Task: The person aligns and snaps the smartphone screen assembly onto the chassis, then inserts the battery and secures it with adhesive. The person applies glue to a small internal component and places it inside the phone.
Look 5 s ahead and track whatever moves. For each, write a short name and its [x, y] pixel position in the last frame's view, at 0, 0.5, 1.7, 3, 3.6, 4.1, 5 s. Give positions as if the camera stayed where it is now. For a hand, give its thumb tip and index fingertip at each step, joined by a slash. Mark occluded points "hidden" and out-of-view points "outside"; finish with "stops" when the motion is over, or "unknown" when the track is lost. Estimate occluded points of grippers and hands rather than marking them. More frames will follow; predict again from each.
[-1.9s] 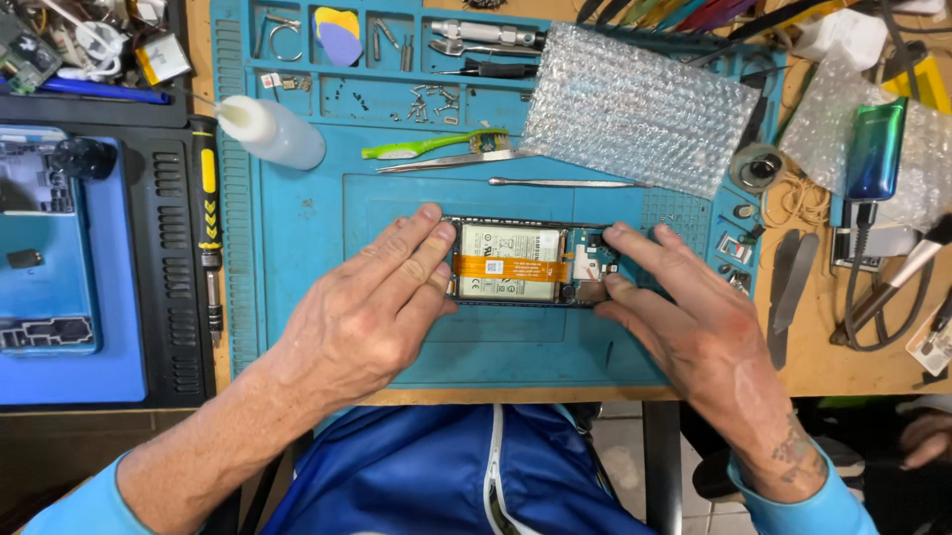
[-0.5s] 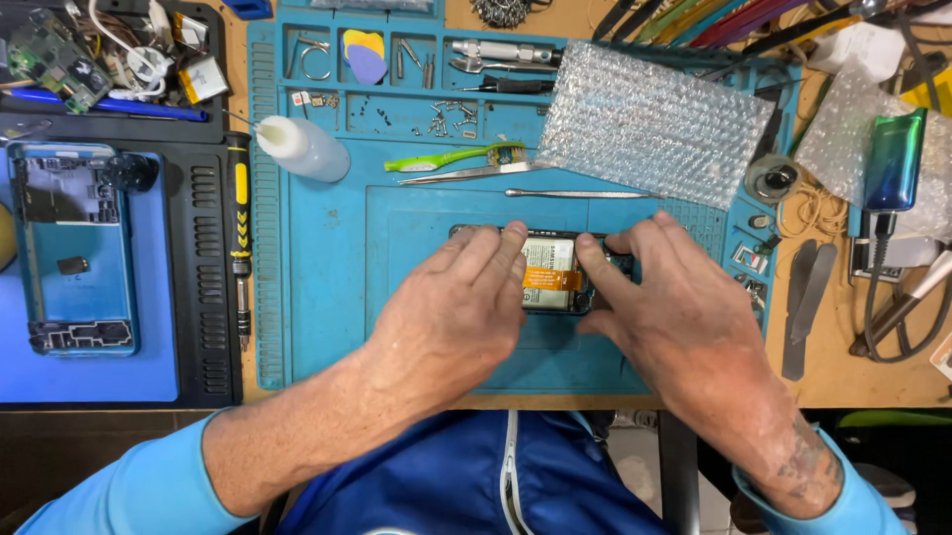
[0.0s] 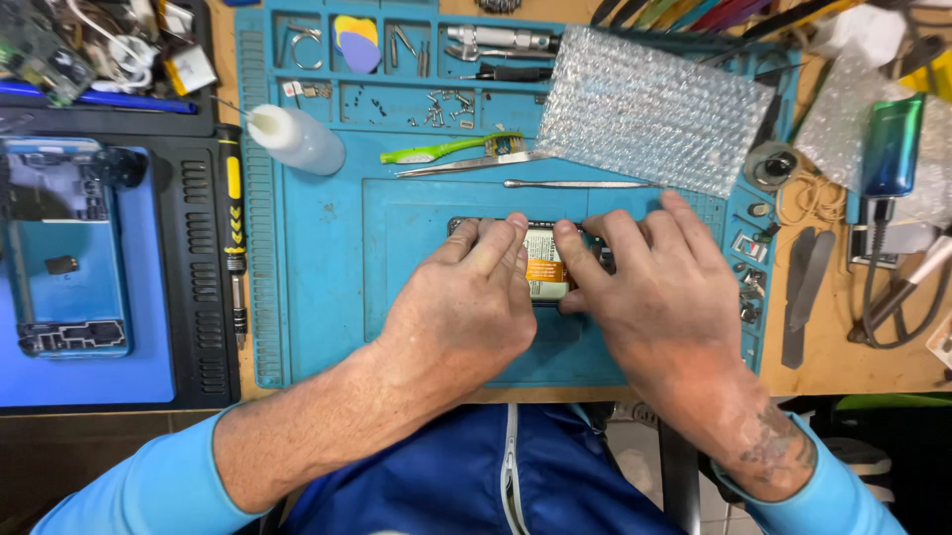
black plastic cover plate with silver traces: [73, 337] [73, 337] [73, 337] [371, 366] [424, 340] stops
left hand: [514, 272]/[523, 253] [395, 350]/[378, 334] [419, 312]/[442, 305] [278, 407]/[296, 397] [80, 283]/[69, 287] [328, 271]/[337, 272] [276, 360]/[299, 372]
right hand: [542, 298]/[571, 236] [525, 345]/[525, 286] [579, 271]/[580, 251] [410, 382]/[408, 348] [485, 369]/[492, 346] [544, 336]/[543, 327] [630, 331]/[626, 339]

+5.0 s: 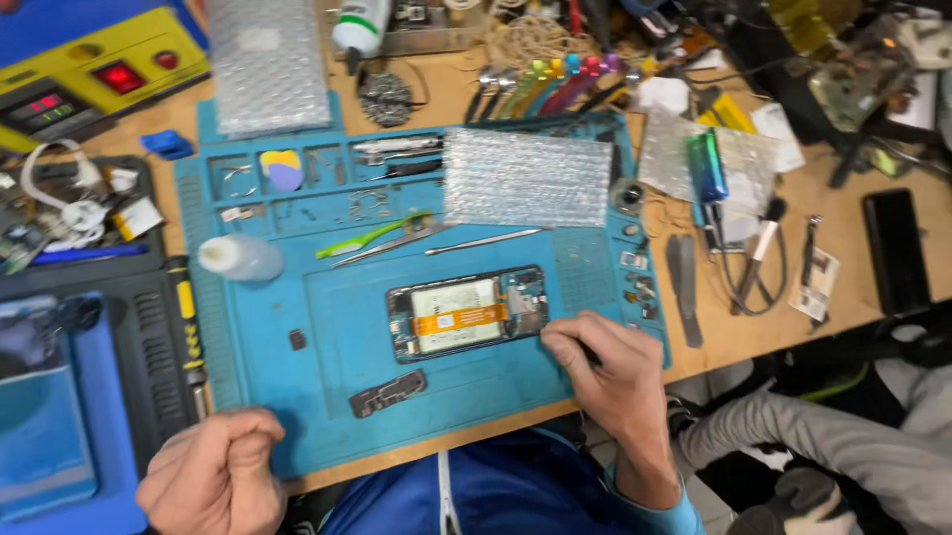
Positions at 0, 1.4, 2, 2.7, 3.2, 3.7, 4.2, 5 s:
small black square component: [297, 339] [297, 339] [297, 339] [297, 339] [297, 339] [286, 335] [333, 348] [426, 374]
green and white glue tube: [361, 21] hidden [377, 503] [346, 467] [130, 507] [140, 494] [120, 497] [170, 495]
black glue tube cap: [354, 62] hidden hidden [464, 433] [384, 351] hidden hidden hidden
left hand: [255, 433]/[277, 445] [336, 524]/[365, 449] [396, 514]/[425, 445] [361, 495]/[375, 435] outside/[173, 465] outside/[166, 452] outside/[153, 460] outside/[232, 433]

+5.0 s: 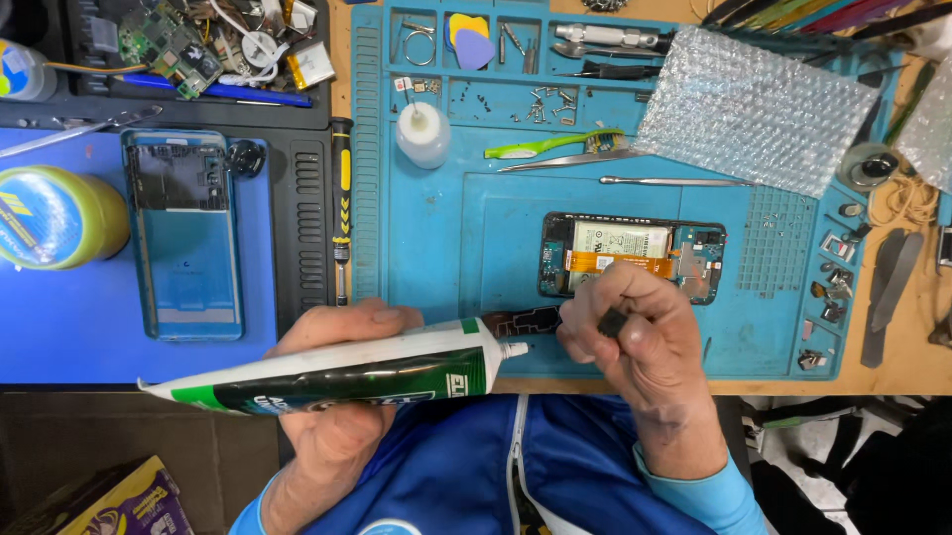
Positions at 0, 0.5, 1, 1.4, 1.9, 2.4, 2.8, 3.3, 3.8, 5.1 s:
small black square component: [613, 321] [633, 335] [637, 336] [631, 341] [631, 339] [638, 339] [637, 339] [641, 340] [647, 343] [652, 342]
green and white glue tube: [339, 373] [408, 349] [545, 405] [571, 405] [579, 405] [584, 407] [568, 403] [578, 407] [582, 413] [588, 416]
left hand: [349, 432]/[396, 325] [417, 380]/[450, 312] [592, 442]/[568, 358] [614, 439]/[592, 359] [621, 435]/[601, 356] [624, 446]/[600, 361] [604, 423]/[594, 352] [616, 430]/[604, 361] [621, 431]/[609, 367] [632, 436]/[621, 365]
right hand: [636, 339]/[608, 330] [647, 352]/[624, 338] [639, 353]/[619, 336] [632, 359]/[615, 340] [634, 359]/[614, 338] [636, 359]/[619, 340] [632, 358]/[618, 340] [645, 362]/[619, 342] [650, 360]/[631, 342] [651, 356]/[636, 341]

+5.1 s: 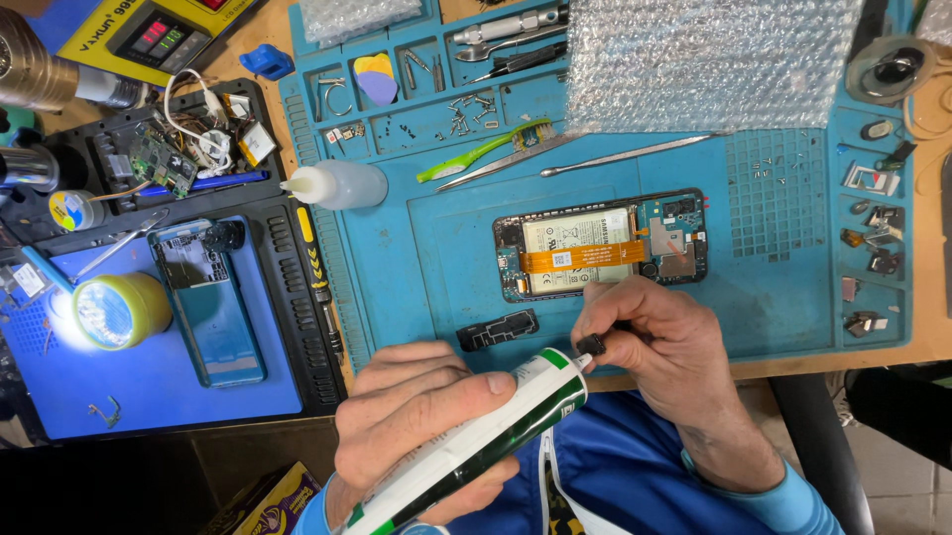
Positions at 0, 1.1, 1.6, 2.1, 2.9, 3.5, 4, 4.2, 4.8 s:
small black square component: [591, 345] [602, 348] [598, 350] [602, 345] [465, 348] [523, 351] [520, 336] [495, 350] [478, 339]
green and white glue tube: [469, 443] [458, 442] [475, 439] [370, 414] [283, 408] [333, 359] [339, 354] [345, 360] [303, 367]
left hand: [518, 460]/[510, 385] [505, 454]/[498, 381] [518, 451]/[509, 378] [333, 440]/[414, 374] [239, 397]/[287, 398] [284, 353]/[354, 356] [296, 351]/[361, 350] [306, 356]/[367, 361] [269, 367]/[328, 365]
right hand: [599, 357]/[595, 340] [615, 363]/[601, 344] [606, 367]/[598, 347] [615, 364]/[599, 345] [461, 369]/[479, 350] [522, 371]/[532, 345] [523, 354]/[530, 331] [495, 368]/[504, 345] [477, 362]/[492, 328]

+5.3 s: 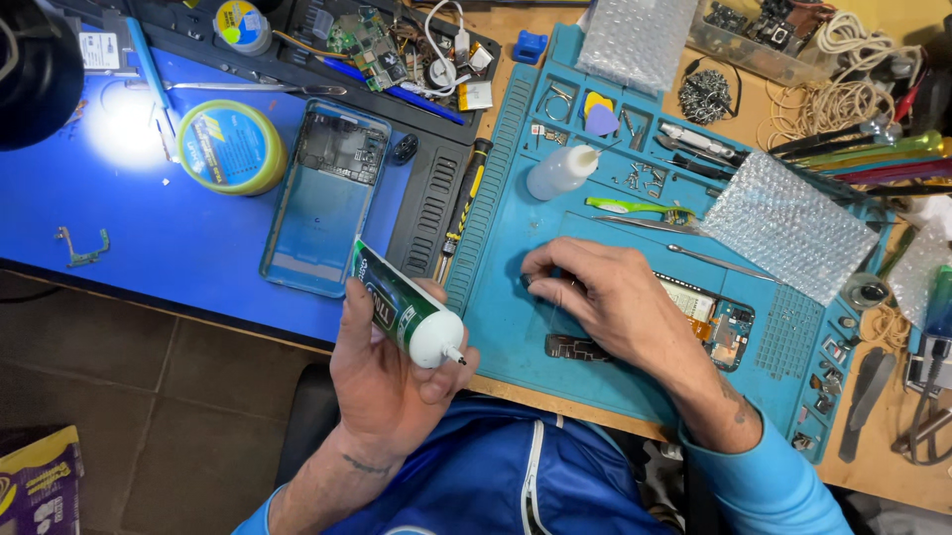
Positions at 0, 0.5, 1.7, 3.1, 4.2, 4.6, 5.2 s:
small black square component: [528, 278] [529, 268] [694, 349] [744, 393] [760, 404] [766, 409] [774, 413]
green and white glue tube: [406, 305] [402, 304] [462, 375] [662, 465] [698, 497] [698, 498] [677, 494]
left hand: [354, 296]/[442, 311] [349, 296]/[441, 305] [511, 421]/[531, 347] [718, 522]/[694, 417] outside/[716, 444] outside/[725, 447] outside/[714, 446]
right hand: [531, 294]/[530, 287] [541, 287]/[536, 261] [709, 366]/[668, 363] [750, 414]/[718, 388] [772, 430]/[735, 398] [778, 432]/[739, 404] [782, 435]/[744, 408]

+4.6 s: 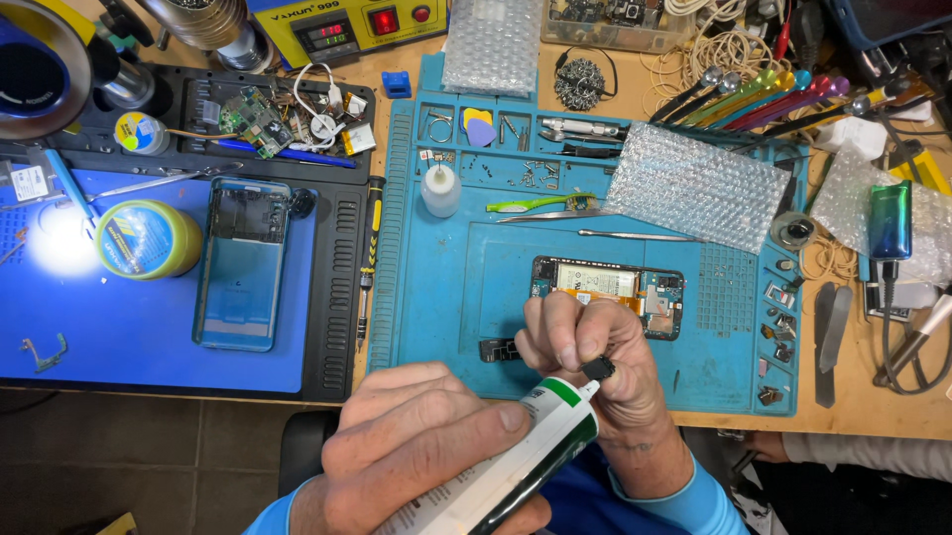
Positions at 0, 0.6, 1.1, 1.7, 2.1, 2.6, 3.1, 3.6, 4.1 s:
small black square component: [598, 369] [602, 371] [604, 378] [608, 380] [607, 364] [442, 289] [425, 292] stops
green and white glue tube: [503, 465] [484, 465] [489, 472] [494, 474] [389, 475] [282, 393] [280, 379] [341, 336] [337, 340]
black glue tube cap: hidden hidden hidden hidden hidden hidden [516, 247] [491, 357] [465, 375]
left hand: [553, 514]/[525, 413] [543, 510]/[515, 414] [537, 519]/[510, 418] [547, 529]/[516, 428] [447, 484]/[446, 416] [260, 385]/[319, 380] [257, 365]/[316, 365] [328, 324]/[377, 321] [326, 334]/[374, 327]
right hand: [609, 388]/[589, 368] [612, 390]/[591, 372] [612, 396]/[592, 378] [623, 400]/[591, 385] [613, 385]/[588, 372] [448, 305]/[445, 293] [502, 278]/[485, 255] [495, 366]/[492, 349] [471, 390]/[493, 384]

